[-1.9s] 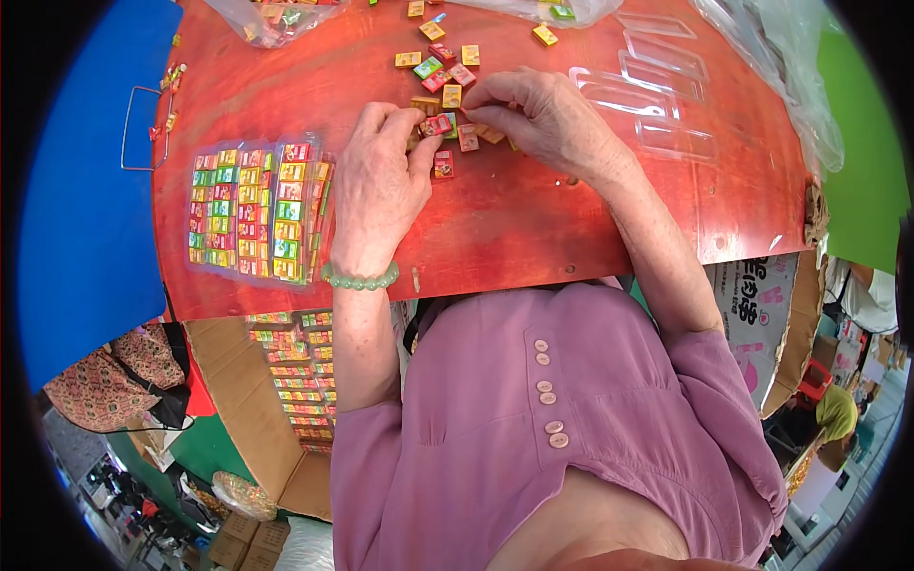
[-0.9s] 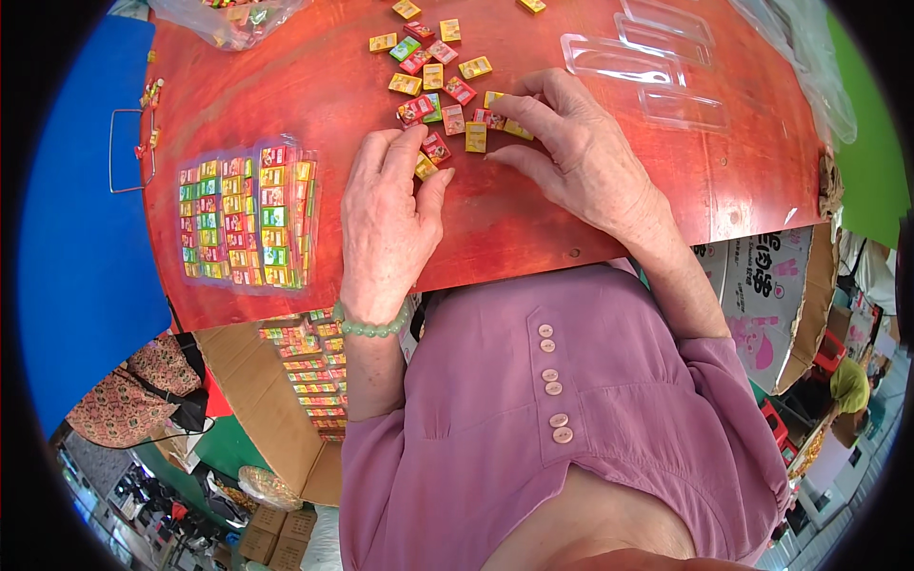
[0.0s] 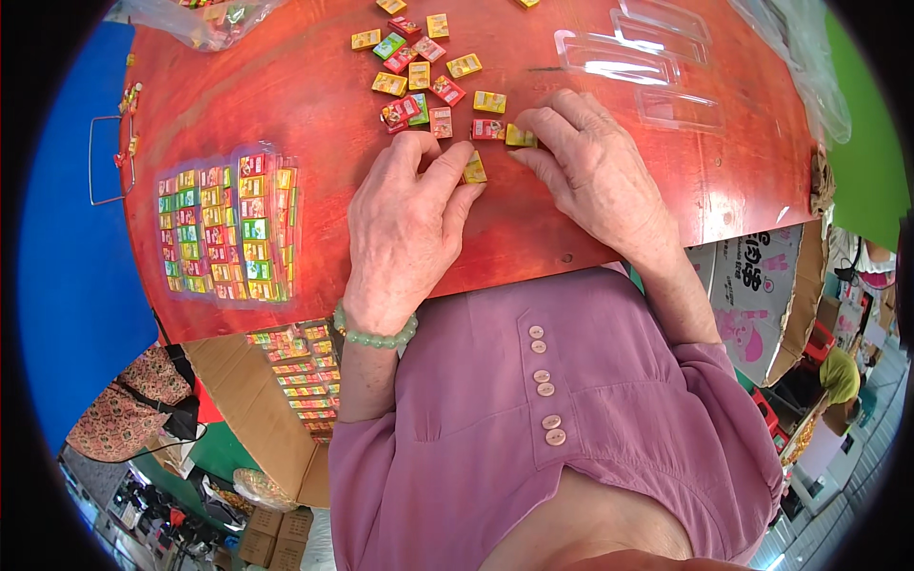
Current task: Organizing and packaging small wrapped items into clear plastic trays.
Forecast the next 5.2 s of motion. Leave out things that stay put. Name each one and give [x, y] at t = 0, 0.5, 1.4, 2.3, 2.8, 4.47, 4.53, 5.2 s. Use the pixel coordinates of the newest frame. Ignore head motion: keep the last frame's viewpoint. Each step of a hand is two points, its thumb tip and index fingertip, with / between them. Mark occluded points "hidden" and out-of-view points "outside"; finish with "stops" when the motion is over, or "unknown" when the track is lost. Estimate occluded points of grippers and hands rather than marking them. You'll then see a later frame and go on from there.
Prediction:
red wrapped candy: [458, 180] [471, 189] hidden [466, 197] hidden [444, 222] stops
yellow wrapped candy: [473, 168] [489, 179] [486, 192] [486, 190] [483, 194] [456, 212] stops
yellow wrapped candy: [520, 136] [505, 158] [510, 180] [510, 180] [501, 185] [469, 204] stops
red wrapped candy: [487, 130] [487, 130] [486, 128] [530, 175] [520, 179] [486, 196] stops
pink wrapped candy: [441, 123] [441, 123] [441, 123] [441, 123] [441, 123] hidden hidden [510, 83]
left hand: [471, 187]/[463, 148] [478, 206]/[468, 163] [480, 213]/[470, 173] [470, 223]/[464, 167] [478, 214]/[470, 171] [458, 233]/[436, 196] stops
right hand: [526, 155]/[522, 118] [517, 193]/[508, 142] [507, 154]/[501, 120] [536, 199]/[529, 150] [521, 199]/[512, 163] [417, 113]/[417, 94] [417, 111]/[417, 93] [527, 82]/[503, 68]

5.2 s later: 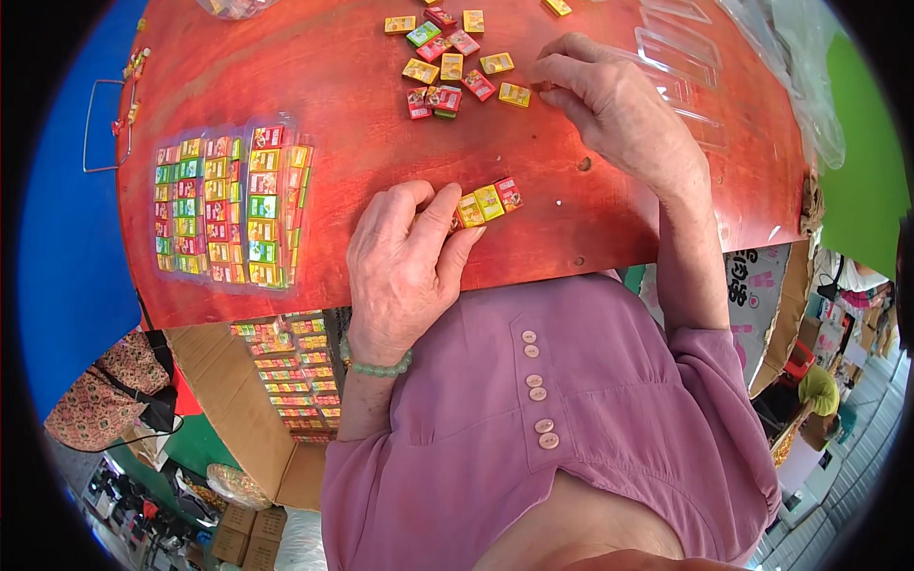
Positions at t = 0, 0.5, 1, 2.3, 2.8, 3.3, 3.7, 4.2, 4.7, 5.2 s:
red wrapped candy: [454, 220] [453, 218] [452, 219] hidden hidden hidden hidden [647, 117] hidden hidden
yellow wrapped candy: [470, 211] [469, 210] [469, 211] [448, 212] [573, 190] [671, 119] [668, 122] [661, 121] [585, 150] [478, 199]
yellow wrapped candy: [488, 203] [488, 203] [488, 203] [474, 207] [596, 189] [686, 122] [684, 124] [677, 124] [653, 163] [578, 169]
red wrapped candy: [508, 194] [508, 194] [508, 194] [497, 204] [615, 192] [700, 126] [697, 127] [693, 126] [669, 163] [492, 182]
yellow wrapped candy: [514, 94] [514, 94] [515, 116] hidden [626, 194] [712, 130] [709, 129] [704, 128] [682, 163] [508, 168]
pink wrapped candy: [540, 87] [551, 114] [541, 109] hidden hidden hidden [713, 132] [669, 134] [607, 139] [523, 153]
clear plastic tray: [695, 131] [695, 131] [695, 131] [695, 131] [695, 131] [695, 131] [695, 131] [683, 124] [653, 163] [481, 191]
left hand: [470, 230]/[453, 188] [469, 228]/[452, 186] [469, 228]/[452, 186] [451, 226]/[454, 185] [561, 201]/[575, 165] [679, 134]/[680, 112] [673, 140]/[678, 112] [643, 174]/[657, 124] [634, 201]/[644, 151] [487, 229]/[477, 182]
right hand: [552, 88]/[531, 72] [567, 124]/[540, 96] [541, 123]/[509, 92] [517, 222]/[508, 197] [613, 214]/[620, 184] [696, 142]/[698, 118] [695, 140]/[697, 116] [682, 174]/[701, 127] [661, 212]/[679, 160] [578, 228]/[576, 165]

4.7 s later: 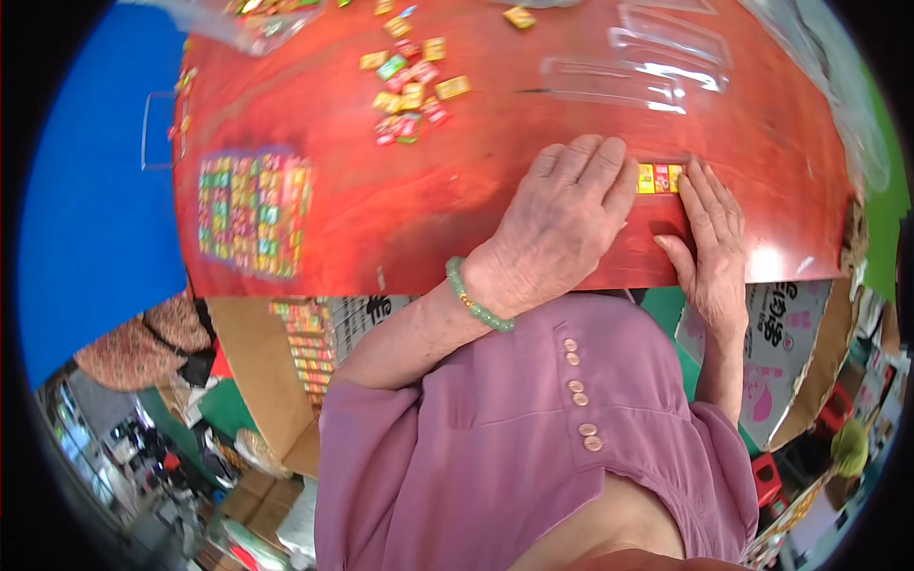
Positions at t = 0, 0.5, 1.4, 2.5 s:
yellow wrapped candy: [565, 165] [453, 213] [361, 232] hidden
yellow wrapped candy: [646, 178] [551, 185] [370, 217] [334, 219]
red wrapped candy: [661, 178] [461, 197] [379, 201] [335, 202]
yellow wrapped candy: [676, 178] [476, 185] [389, 186] [335, 185]
pink wrapped candy: [582, 153] [490, 171] [397, 170] [338, 168]
clear plastic tray: [643, 178] [451, 206] [370, 217] [333, 215]
left hand: [616, 220]/[623, 165] [461, 241]/[444, 199] [310, 231]/[275, 211] [366, 230]/[340, 206]
right hand: [660, 233]/[681, 175] [560, 245]/[551, 181] [441, 232]/[413, 190] [380, 173]/[368, 139]

